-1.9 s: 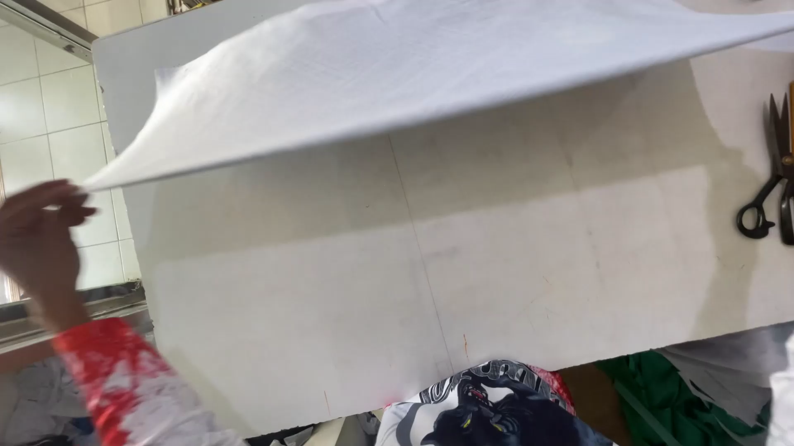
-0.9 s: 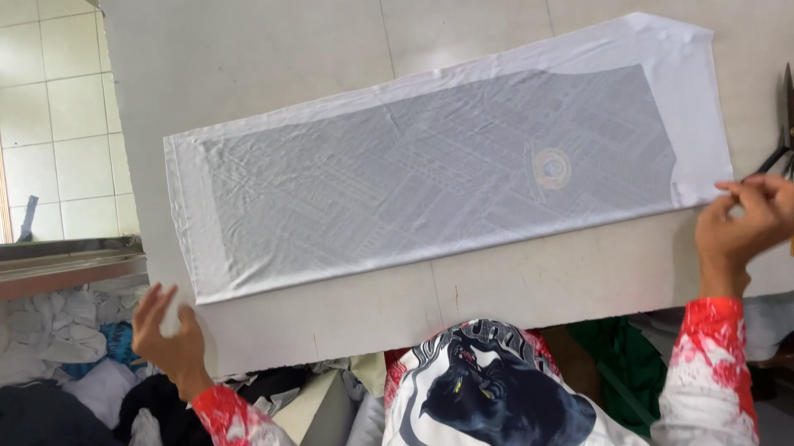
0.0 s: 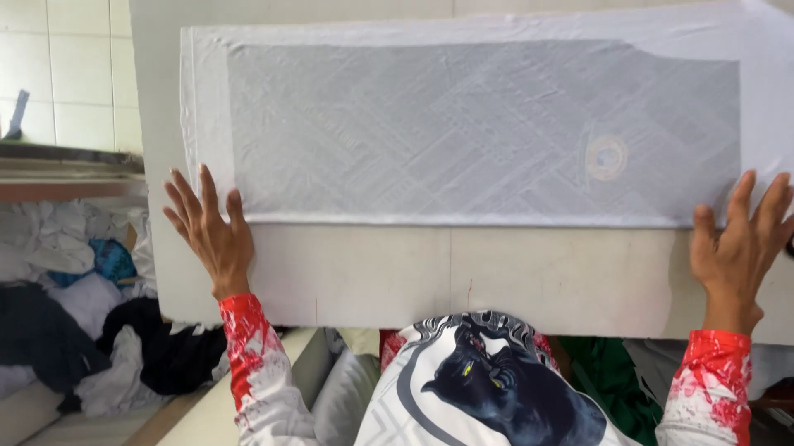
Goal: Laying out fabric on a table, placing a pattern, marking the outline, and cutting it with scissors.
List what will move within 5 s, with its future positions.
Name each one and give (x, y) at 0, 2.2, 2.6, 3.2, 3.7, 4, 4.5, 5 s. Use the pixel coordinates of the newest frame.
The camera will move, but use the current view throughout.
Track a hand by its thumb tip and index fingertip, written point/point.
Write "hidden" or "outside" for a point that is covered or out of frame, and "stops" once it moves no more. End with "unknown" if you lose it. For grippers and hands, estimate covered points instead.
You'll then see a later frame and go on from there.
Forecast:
folded white fabric with grey print: (478, 126) (513, 131) stops
brown paper pattern: hidden hidden outside (501, 302) (480, 263) (545, 221) (602, 148) (603, 147)
left hand: (235, 188)/(200, 160) outside outside (431, 251)/(408, 261) (361, 269)/(342, 291) (401, 206)/(382, 228) (484, 128)/(459, 142) (478, 142)/(462, 110)

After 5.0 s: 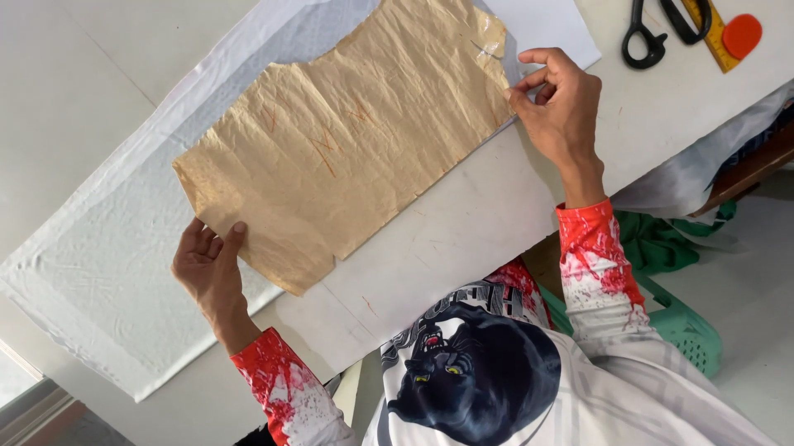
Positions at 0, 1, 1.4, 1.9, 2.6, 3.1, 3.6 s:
brown paper pattern: (347, 142) (354, 137) (354, 137) (343, 151) (363, 148) (337, 145) (337, 145)
left hand: (241, 223)/(213, 203) (235, 223)/(210, 210) (233, 225)/(208, 214) (224, 222)/(199, 211) (221, 228)/(198, 220) (223, 217)/(200, 211) (223, 217)/(199, 211)
right hand: (509, 90)/(518, 63) (493, 77)/(498, 53) (497, 74)/(497, 52) (497, 91)/(494, 60) (503, 98)/(499, 77) (498, 97)/(496, 72) (497, 96)/(496, 71)

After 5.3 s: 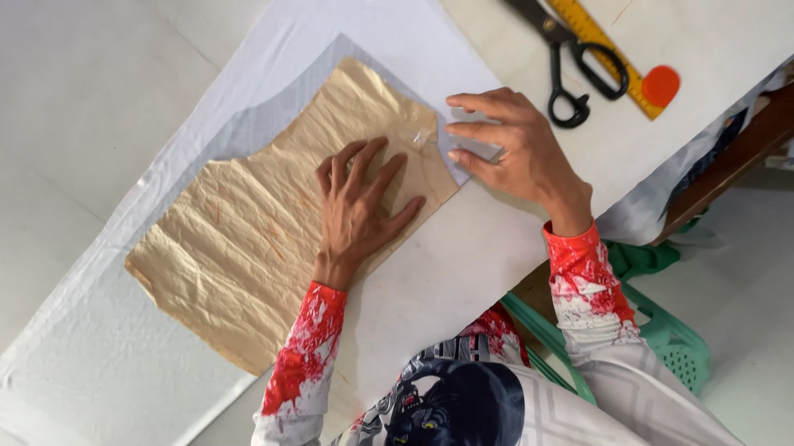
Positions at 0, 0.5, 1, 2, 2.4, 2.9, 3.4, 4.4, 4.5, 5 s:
black ball bearing weight: hidden hidden hidden (313, 218) (313, 215) (313, 217) (288, 219) (294, 213) stops
orange tailor's chalk: (660, 85) (660, 85) (660, 85) (660, 85) (660, 85) (660, 85) (660, 85) (669, 85) (665, 93) (744, 95)
left hand: (422, 196)/(403, 157) (306, 248)/(283, 234) (275, 313)/(260, 310) (310, 273)/(283, 261) (314, 271)/(286, 259) (301, 289)/(278, 278) (300, 289)/(274, 278) (519, 272)/(526, 273) (515, 266)/(523, 269) (488, 258)/(496, 259)

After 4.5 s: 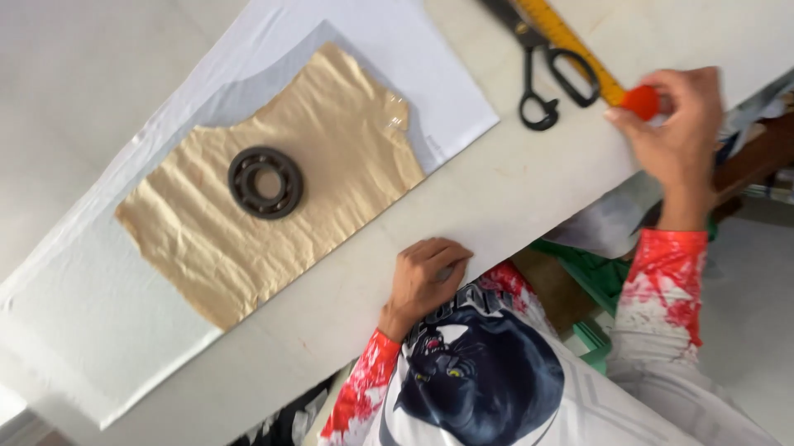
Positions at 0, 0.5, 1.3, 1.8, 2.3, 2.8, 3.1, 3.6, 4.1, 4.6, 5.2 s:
orange tailor's chalk: (640, 103) (716, 114) (400, 98) (487, 49) (448, 128) (417, 192) (408, 193) (582, 151) hidden hidden (457, 299)
yellow ruler: (564, 40) (564, 40) (564, 40) (564, 40) (564, 40) (564, 40) (564, 40) (564, 40) (667, 104) (416, 206) (370, 173)
left hand: (464, 255)/(470, 257) (436, 243)/(442, 243) (390, 124)/(394, 103) (389, 124)/(392, 109) (371, 176)/(369, 170) (392, 195)/(391, 193) (391, 193)/(392, 192) (393, 196)/(390, 196) (379, 231)/(381, 228) (344, 231)/(350, 202) (360, 161)/(358, 139)
right hand: (609, 110)/(650, 82) (729, 95)/(715, 89) (418, 82)/(404, 87) (499, 47)/(503, 44) (692, 103)/(671, 86) (409, 192)/(424, 192) (405, 186)/(415, 197) (580, 155)/(581, 147) (645, 142)/(662, 166) (403, 298)/(418, 308) (458, 279)/(448, 259)

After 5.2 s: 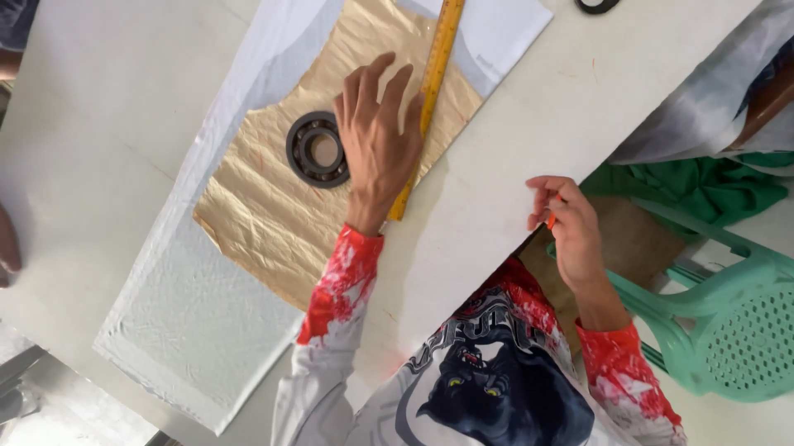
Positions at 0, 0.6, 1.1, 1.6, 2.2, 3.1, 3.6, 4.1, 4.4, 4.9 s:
orange tailor's chalk: (551, 221) (502, 89) (476, 40) (491, 47) (484, 38) (466, 47) (463, 27) (463, 52) (462, 57) (465, 66)
yellow ruler: (432, 93) (425, 78) (419, 74) (419, 74) (419, 74) (419, 74) (419, 74) (422, 78) (425, 74) (425, 71)
left hand: (416, 90)/(411, 62) (423, 91)/(442, 27) (428, 83)/(430, 21) (427, 87)/(430, 22) (425, 91)/(431, 22) (425, 97)/(433, 22) (426, 99)/(435, 22) (432, 100)/(429, 23) (436, 88)/(425, 24) (443, 75)/(414, 25)
right hand: (545, 201)/(528, 184) (506, 79)/(502, 74) (476, 31)/(479, 19) (495, 34)/(481, 22) (489, 37)/(490, 25) (463, 43)/(467, 25) (464, 14)/(461, 18) (456, 50)/(462, 39) (456, 57)/(460, 45) (459, 68)/(462, 57)

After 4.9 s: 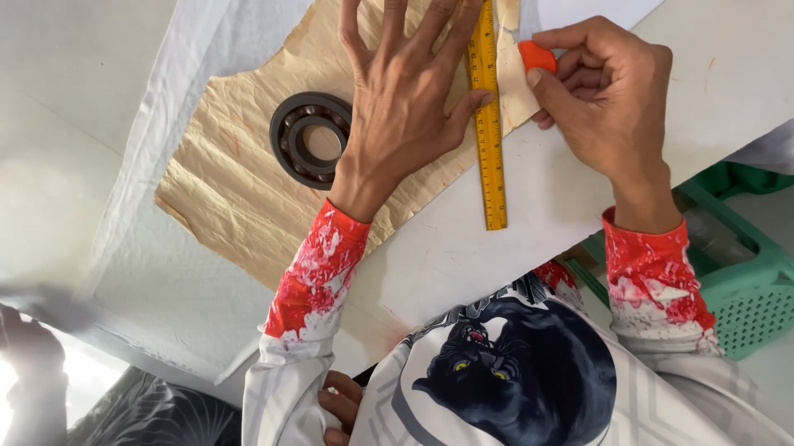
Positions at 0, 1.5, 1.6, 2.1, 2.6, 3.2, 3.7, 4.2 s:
orange tailor's chalk: (536, 59) hidden (621, 162) (780, 41) outside outside stops
yellow ruler: (484, 81) (516, 74) (540, 71) outside outside outside stops
left hand: (506, 85)/outside (485, 69)/outside (554, 25)/outside (490, 306)/(495, 298) (620, 297)/(655, 282) outside outside outside
right hand: (529, 67)/(537, 50) (634, 148)/(625, 145) (556, 170)/(600, 151) outside outside outside outside outside

